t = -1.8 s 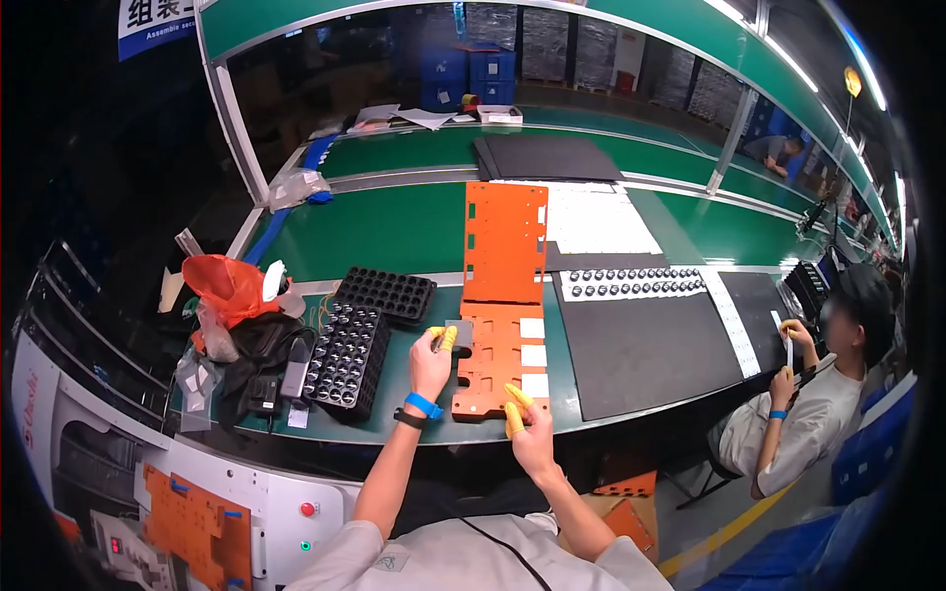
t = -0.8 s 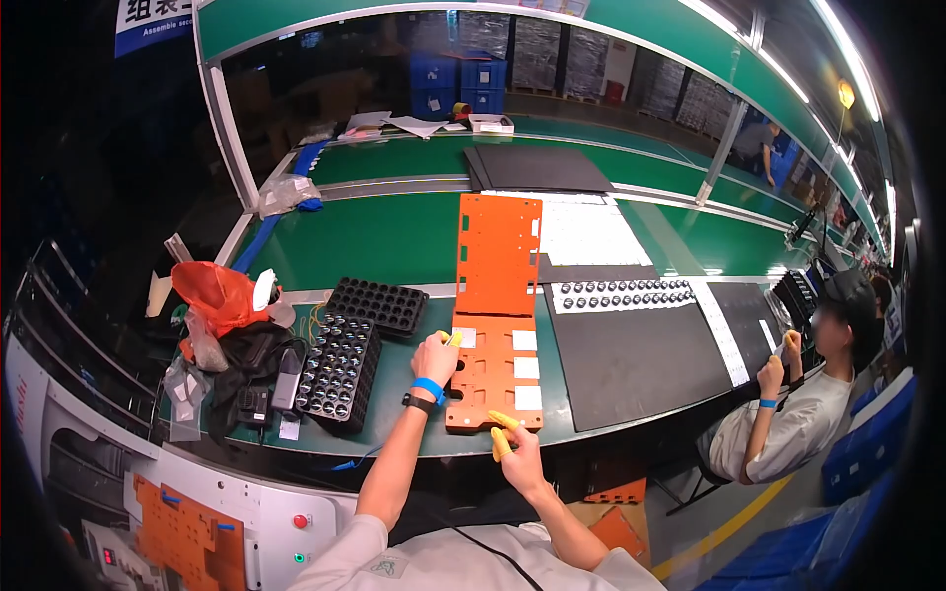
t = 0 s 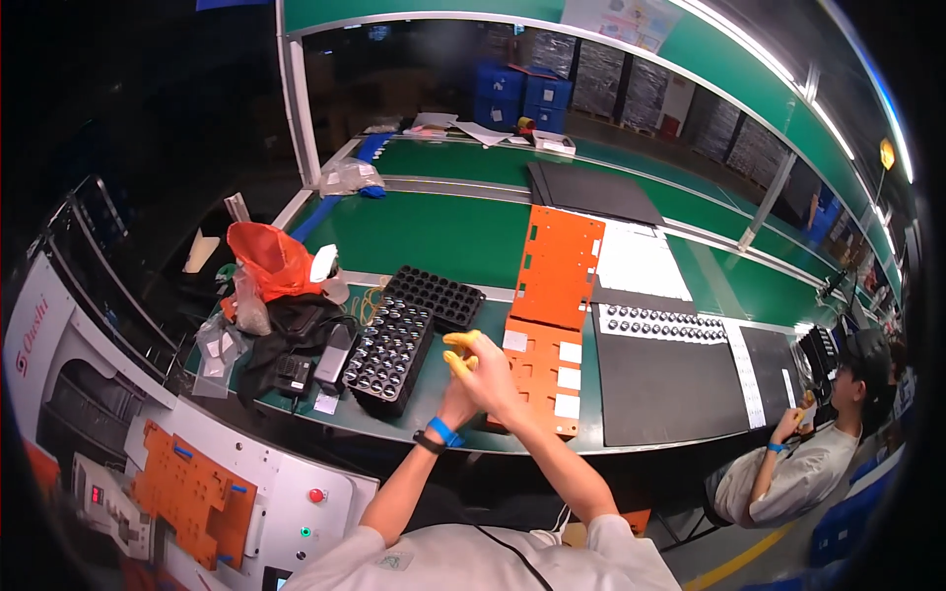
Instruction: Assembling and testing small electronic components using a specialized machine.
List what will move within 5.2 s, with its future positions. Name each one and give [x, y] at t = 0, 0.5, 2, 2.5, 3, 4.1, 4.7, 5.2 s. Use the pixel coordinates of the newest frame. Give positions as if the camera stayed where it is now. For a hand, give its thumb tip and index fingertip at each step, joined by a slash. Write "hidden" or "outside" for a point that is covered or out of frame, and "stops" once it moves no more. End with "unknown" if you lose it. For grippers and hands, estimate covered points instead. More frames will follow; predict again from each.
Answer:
small white square circuit board: hidden [443, 424] [477, 406] [480, 408] [476, 407] [487, 396] [525, 398] [504, 367]
small black round lens: hidden [408, 308] [488, 397] [487, 402] [482, 402] [493, 392] hidden hidden
left hand: [492, 375]/[482, 360] [441, 406]/[458, 404] [485, 421]/[470, 383] [487, 427]/[474, 387] [485, 427]/[471, 386] [497, 408]/[482, 376] [514, 391]/[513, 390] [496, 362]/[485, 366]
right hand: [448, 355]/[449, 339] [398, 317]/[414, 310] [494, 405]/[490, 392] [495, 411]/[491, 389] [491, 417]/[488, 398] [499, 417]/[496, 396] [516, 410]/[519, 388] [547, 407]/[557, 379]

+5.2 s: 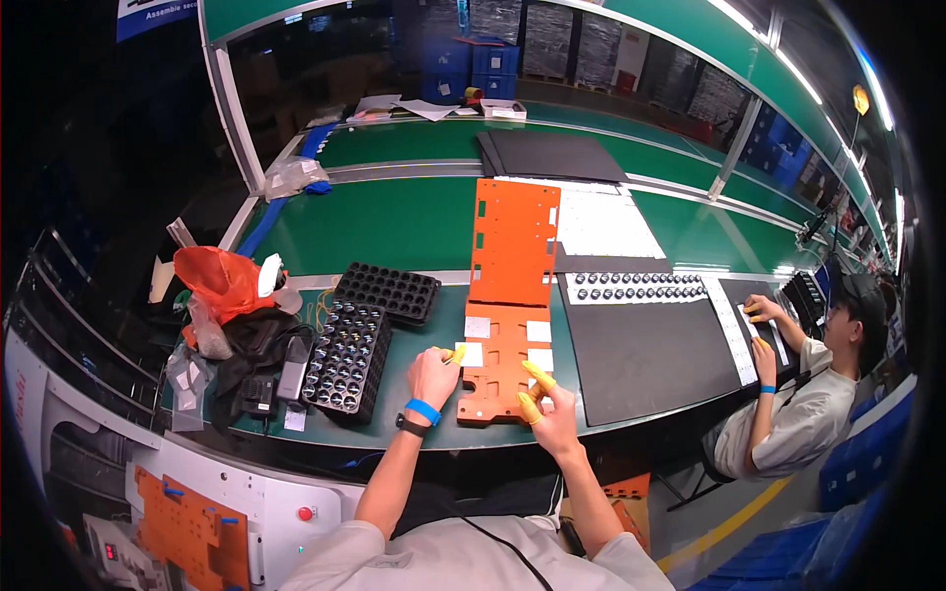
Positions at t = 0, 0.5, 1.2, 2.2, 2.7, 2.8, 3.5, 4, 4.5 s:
small white square circuit board: hidden hidden hidden [426, 384] [434, 394] [434, 396] [440, 401] [451, 404] [474, 410]
small black round lens: hidden hidden [357, 304] [443, 375] [442, 381] [440, 383] [443, 390] [451, 396] [474, 402]
left hand: [458, 351]/[448, 356] [466, 357]/[460, 356] [464, 364]/[457, 353] [394, 353]/[447, 345] [412, 368]/[449, 354] [411, 371]/[447, 354] [414, 380]/[448, 351] [413, 383]/[447, 355] [430, 377]/[489, 371]
right hand: [516, 395]/[523, 363] [483, 395]/[485, 363] [350, 312]/[358, 297] [449, 385]/[449, 367] [447, 390]/[443, 373] [449, 390]/[444, 374] [443, 395]/[451, 383] [453, 406]/[458, 387] [474, 418]/[474, 395]

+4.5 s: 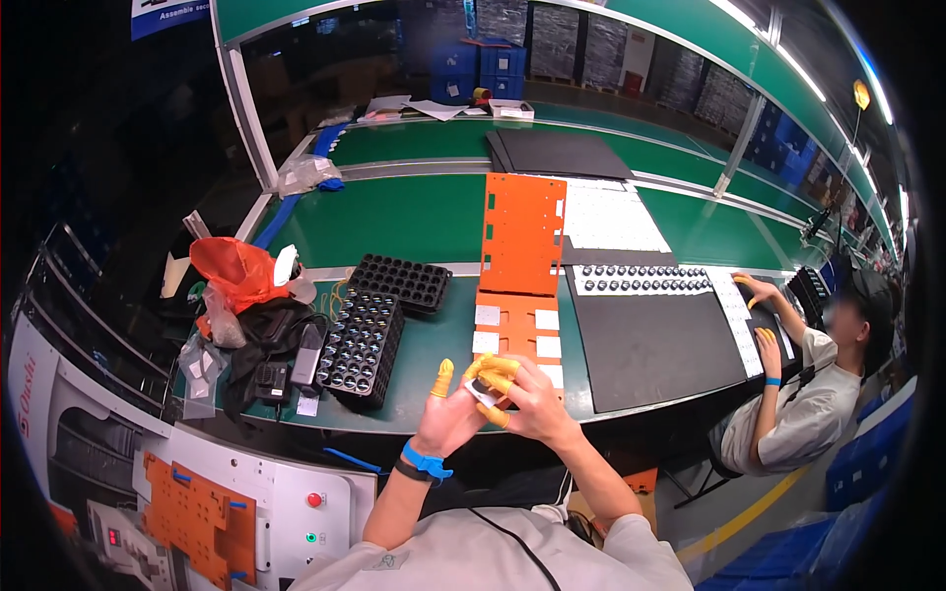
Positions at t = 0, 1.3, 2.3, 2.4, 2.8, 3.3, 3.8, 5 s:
orange hinged fixture: [517, 315] [517, 315] [517, 345] [517, 344] [518, 343] [511, 348] [512, 372] [169, 523]
left hand: [441, 359]/[498, 354] [473, 369]/[464, 375] [471, 365]/[459, 387] [473, 365]/[459, 388] [485, 374]/[466, 394] [485, 387]/[478, 396] [493, 421]/[478, 427] [216, 560]/[210, 565]
right hand: [484, 400]/[484, 377] [523, 373]/[517, 356] [538, 387]/[567, 338] [537, 389]/[570, 339] [536, 397]/[577, 348] [551, 373]/[552, 359] [560, 384]/[553, 360] [183, 475]/[187, 478]

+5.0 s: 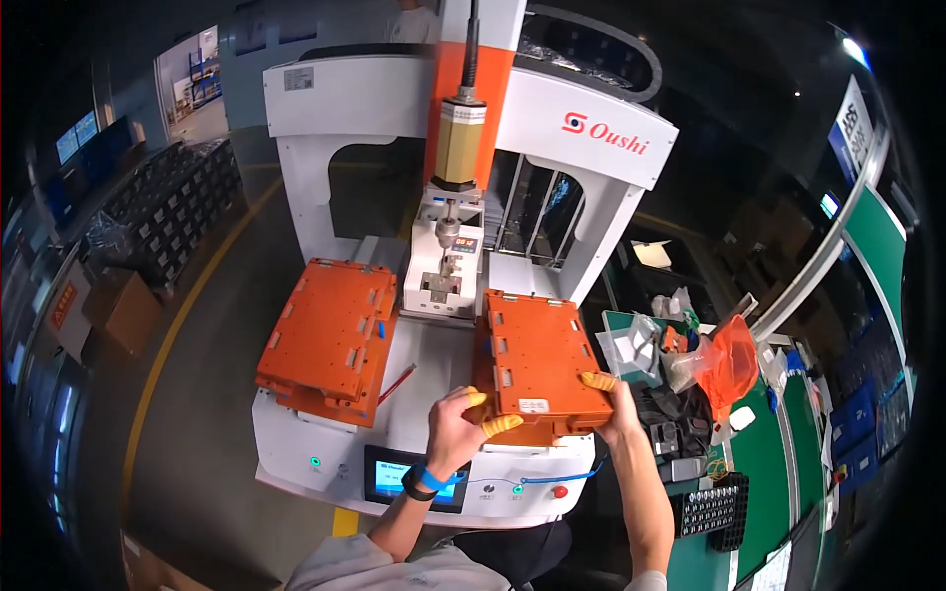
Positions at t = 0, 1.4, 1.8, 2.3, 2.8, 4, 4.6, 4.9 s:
orange hinged fixture: [541, 359] [559, 342] stops
orange hinged fixture: [325, 334] [325, 334] [325, 334] [325, 334] [325, 334] [324, 312] [312, 323] [331, 373]
left hand: [515, 419]/[496, 402] [501, 403]/[477, 388] [488, 401]/[453, 376] [413, 395]/[404, 378] [308, 403]/[308, 382] [284, 333]/[293, 344] [282, 334]/[282, 317] [275, 425]/[279, 390]
right hand: [589, 373]/[575, 369] [551, 479]/[562, 461] [495, 520]/[507, 488] [490, 520]/[499, 495] [505, 509]/[510, 501] [540, 515]/[549, 520] [541, 515]/[549, 521] [533, 521]/[540, 518]

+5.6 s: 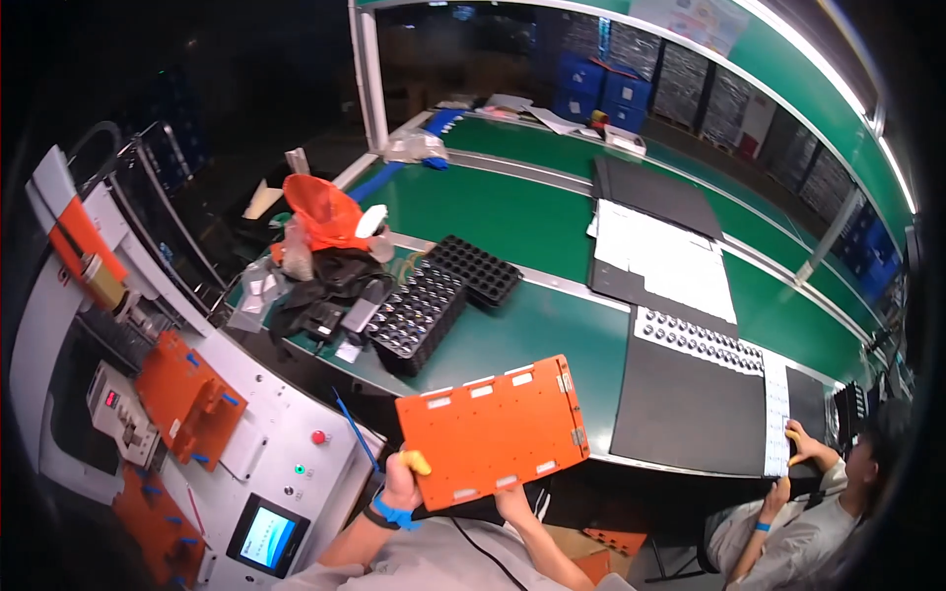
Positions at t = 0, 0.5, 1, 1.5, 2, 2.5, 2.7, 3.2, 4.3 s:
orange hinged fixture: [492, 431] [531, 381] [566, 376] [553, 363] [552, 366] [556, 363] [553, 360] [566, 337] [559, 329]
left hand: [413, 460]/[431, 437] [484, 400]/[504, 395] [517, 420]/[513, 410] [508, 415]/[490, 394] stops
right hand: [480, 477]/[479, 465] [511, 446]/[494, 446] [609, 436]/[574, 429] [559, 426]/[585, 419] [541, 431]/[574, 394] [554, 412]/[573, 378] [577, 360]/[599, 330] [609, 266]/[610, 268] [620, 341]/[623, 342]

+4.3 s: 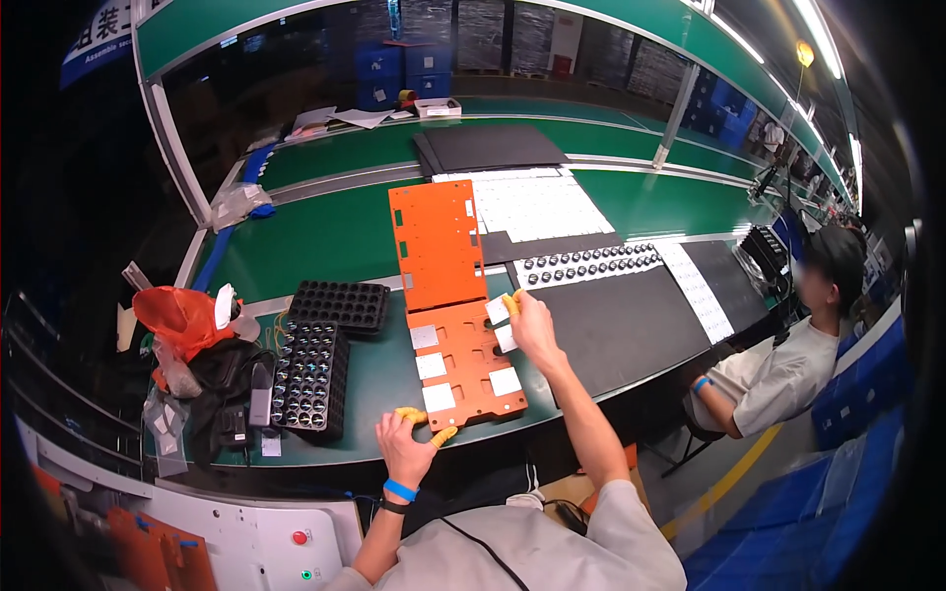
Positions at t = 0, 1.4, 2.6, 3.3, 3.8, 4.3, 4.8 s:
white square board with black lens: [498, 309] [588, 306] stops
white square board with black lens: [507, 338] [638, 309] [663, 271] stops
right hand: [514, 303]/[517, 302] [632, 314]/[639, 306] [661, 278]/[669, 271] [634, 308]/[662, 303] [634, 310]/[661, 304] [627, 313]/[655, 307] [659, 284]/[671, 283]

